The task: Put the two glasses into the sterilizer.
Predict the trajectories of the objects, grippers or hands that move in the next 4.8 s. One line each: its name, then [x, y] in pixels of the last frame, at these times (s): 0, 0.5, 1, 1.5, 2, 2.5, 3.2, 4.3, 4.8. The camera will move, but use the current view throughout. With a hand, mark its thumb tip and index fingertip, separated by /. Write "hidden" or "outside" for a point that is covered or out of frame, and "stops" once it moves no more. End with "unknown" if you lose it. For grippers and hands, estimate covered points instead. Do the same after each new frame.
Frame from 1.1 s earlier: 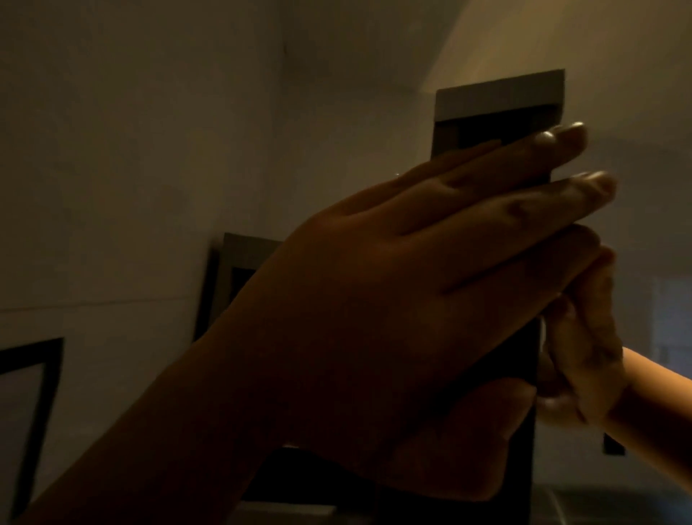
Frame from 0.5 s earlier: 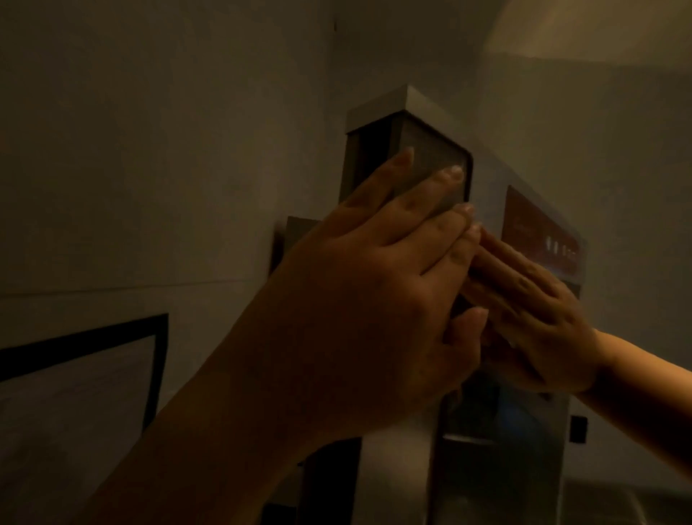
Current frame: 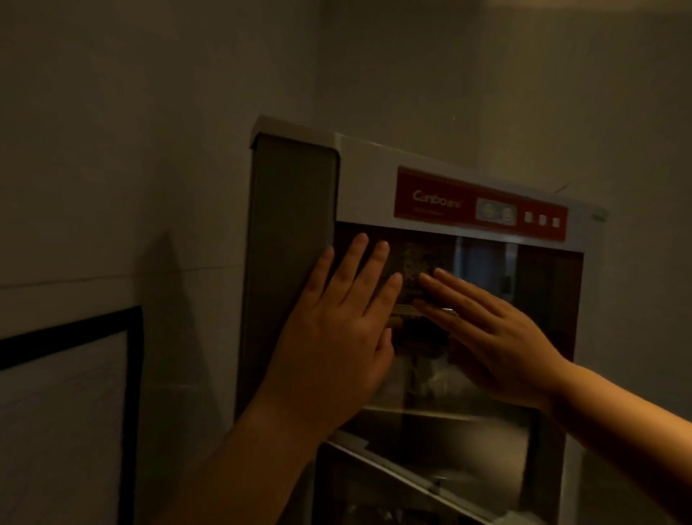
upper sterilizer glass door with red control panel: [422, 384] [409, 357] [405, 351] [401, 346] [411, 388] stops
left hand: [389, 325]/[393, 274] [382, 329]/[390, 292] [384, 340]/[386, 302] [407, 411]/[405, 366] outside outside outside outside outside
right hand: [444, 332]/[416, 293] [444, 342]/[423, 307] [439, 349]/[424, 318] [466, 415]/[446, 376] outside outside outside outside outside

